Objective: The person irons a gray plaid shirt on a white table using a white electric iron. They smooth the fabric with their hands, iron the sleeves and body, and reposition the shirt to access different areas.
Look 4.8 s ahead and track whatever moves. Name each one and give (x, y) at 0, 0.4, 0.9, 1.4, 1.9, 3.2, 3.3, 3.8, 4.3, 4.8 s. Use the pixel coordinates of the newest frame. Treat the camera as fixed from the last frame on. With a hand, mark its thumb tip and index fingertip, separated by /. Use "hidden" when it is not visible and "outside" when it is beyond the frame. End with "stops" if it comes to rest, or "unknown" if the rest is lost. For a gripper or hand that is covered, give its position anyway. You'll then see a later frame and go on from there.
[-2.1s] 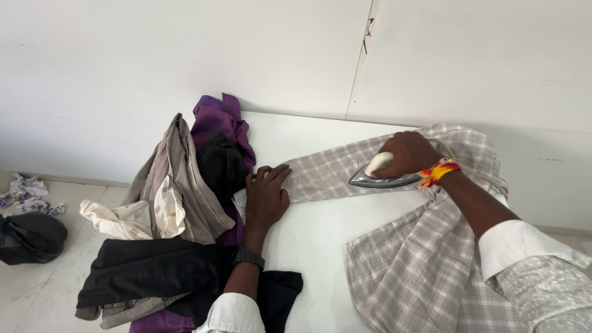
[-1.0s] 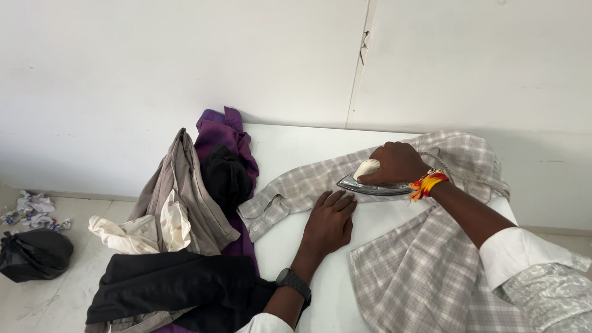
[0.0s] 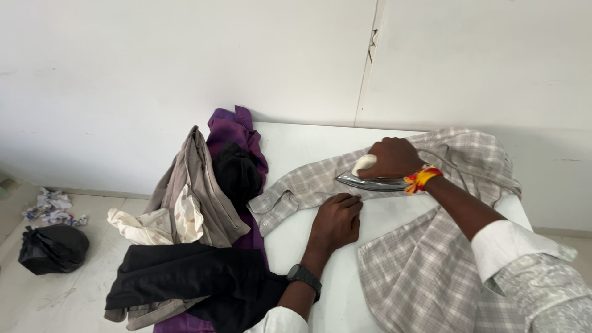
white electric iron: (375, 177) (376, 164) (363, 168) (371, 160) (388, 166) (476, 149) (451, 151) (385, 178) (394, 177) (398, 171)
left hand: (355, 216)/(360, 207) (354, 214)/(358, 205) (357, 218)/(360, 210) (356, 216)/(359, 208) (360, 214)/(363, 197) (421, 175)/(423, 159) (385, 179)/(389, 169) (313, 200)/(319, 196) (307, 207)/(312, 188) (308, 204)/(307, 190)
right hand: (359, 178)/(375, 167) (357, 161)/(379, 150) (347, 166)/(368, 156) (354, 155)/(375, 147) (366, 157)/(390, 153) (470, 127)/(478, 137) (443, 134)/(455, 139) (373, 179)/(382, 166) (379, 178)/(393, 166) (380, 166)/(400, 154)

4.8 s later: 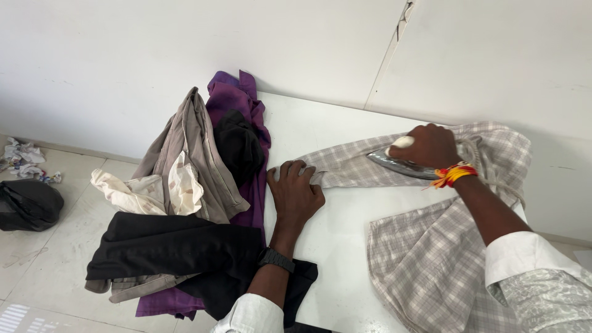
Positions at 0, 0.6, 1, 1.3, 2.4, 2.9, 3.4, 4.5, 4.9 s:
white electric iron: (405, 161) (361, 155) (383, 164) (394, 164) (420, 176) (425, 178) (432, 174) (344, 170) (362, 173)
gray plaid shirt: (444, 217) (444, 217) (444, 217) (444, 217) (449, 228) (450, 230) (465, 222) (488, 243) (488, 243)
left hand: (311, 186)/(311, 171) (315, 180)/(315, 169) (322, 187)/(312, 168) (321, 189)/(311, 165) (346, 163)/(365, 158) (373, 164)/(381, 145) (304, 159)/(302, 153) (283, 184)/(284, 174) (283, 184)/(285, 174)
right hand: (388, 153)/(409, 143) (345, 150)/(363, 141) (367, 160)/(385, 148) (375, 161)/(396, 152) (408, 166)/(426, 155) (412, 175)/(429, 161) (417, 170)/(437, 163) (329, 169)/(345, 159) (344, 174)/(360, 164)

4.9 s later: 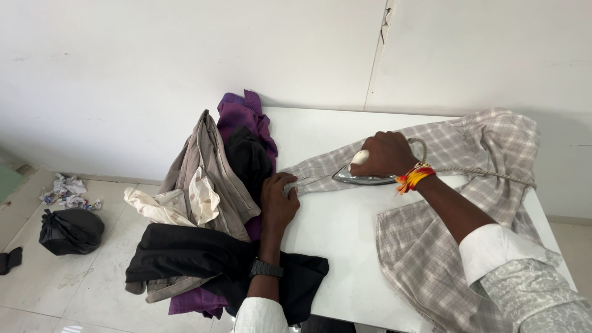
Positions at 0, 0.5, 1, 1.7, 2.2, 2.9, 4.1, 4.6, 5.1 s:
white electric iron: (368, 171) (377, 168) (386, 160) (310, 178) (346, 171) (379, 159) (402, 148) (376, 169) (387, 162)
left hand: (294, 190)/(295, 180) (294, 190)/(294, 176) (295, 190)/(290, 177) (286, 190)/(285, 182) (287, 191)/(287, 183) (290, 196)/(293, 179) (290, 192)/(289, 177) (310, 195)/(313, 191) (306, 191)/(313, 173)
right hand: (350, 174)/(366, 163) (361, 165)/(378, 157) (366, 154)/(387, 146) (289, 152)/(306, 163) (330, 145)/(345, 148) (363, 161)/(372, 146) (388, 144)/(407, 136) (363, 172)/(375, 157) (371, 166)/(381, 149)

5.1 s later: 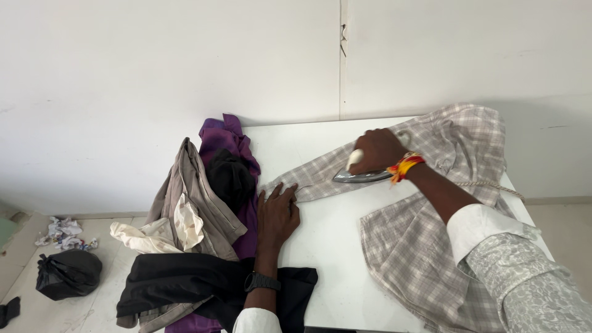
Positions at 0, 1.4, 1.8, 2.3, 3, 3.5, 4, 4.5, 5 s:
white electric iron: (366, 168) outside outside (532, 202) (502, 216) stops
gray plaid shirt: (430, 211) (430, 211) (446, 215) (382, 204) (369, 202) (373, 200) (388, 189) (374, 185) (350, 208)
left hand: (292, 205)/(297, 186) (336, 178)/(337, 166) (425, 153)/(421, 150) (281, 137)/(278, 134) (361, 123)/(347, 108) (355, 133)/(350, 123) (288, 142)/(283, 115) (264, 136)/(261, 125) (202, 174)/(201, 166)
right hand: (351, 174)/(359, 156) outside outside (524, 168)/(517, 184) (495, 165)/(506, 178) (444, 139)/(439, 117) (518, 101)/(524, 98) (536, 138)/(559, 129) (565, 157)/(557, 155)

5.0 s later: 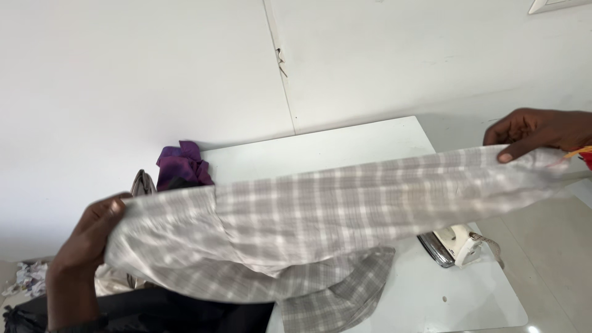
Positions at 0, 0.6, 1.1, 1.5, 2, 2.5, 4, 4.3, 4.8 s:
gray plaid shirt: (287, 245) (263, 235) (266, 228) (264, 235) (282, 242) stops
left hand: (135, 226)/(138, 215) (183, 190)/(181, 185) (211, 184)/(199, 183) (249, 192)/(248, 179) (295, 212)/(266, 185) (270, 196)/(263, 184) (323, 195)/(315, 170) (311, 198)/(303, 171) (313, 200)/(300, 172)
right hand: (497, 162)/(491, 159) (471, 126)/(472, 120) (449, 116)/(458, 105) (402, 125)/(407, 111) (398, 150)/(397, 127) (307, 196)/(309, 192) (336, 214)/(338, 194) (331, 192)/(333, 180) (366, 139)/(383, 124)

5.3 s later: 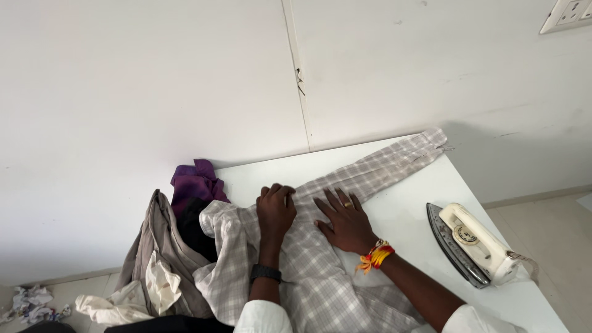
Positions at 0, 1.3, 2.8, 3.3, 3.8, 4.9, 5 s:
white electric iron: (468, 244) (412, 184) (328, 209) (328, 211) (328, 208) (344, 187) (338, 195)
left hand: (289, 197)/(291, 194) (321, 236)/(284, 205) (321, 238)/(282, 200) (320, 237)/(282, 199) (319, 236)/(281, 198) (317, 232)/(287, 201) (309, 224)/(294, 206)
right hand: (319, 221)/(320, 196) (406, 176)/(407, 166) (303, 194)/(323, 191) (302, 197)/(320, 194) (304, 193)/(318, 187) (326, 183)/(340, 177) (322, 195)/(332, 180)

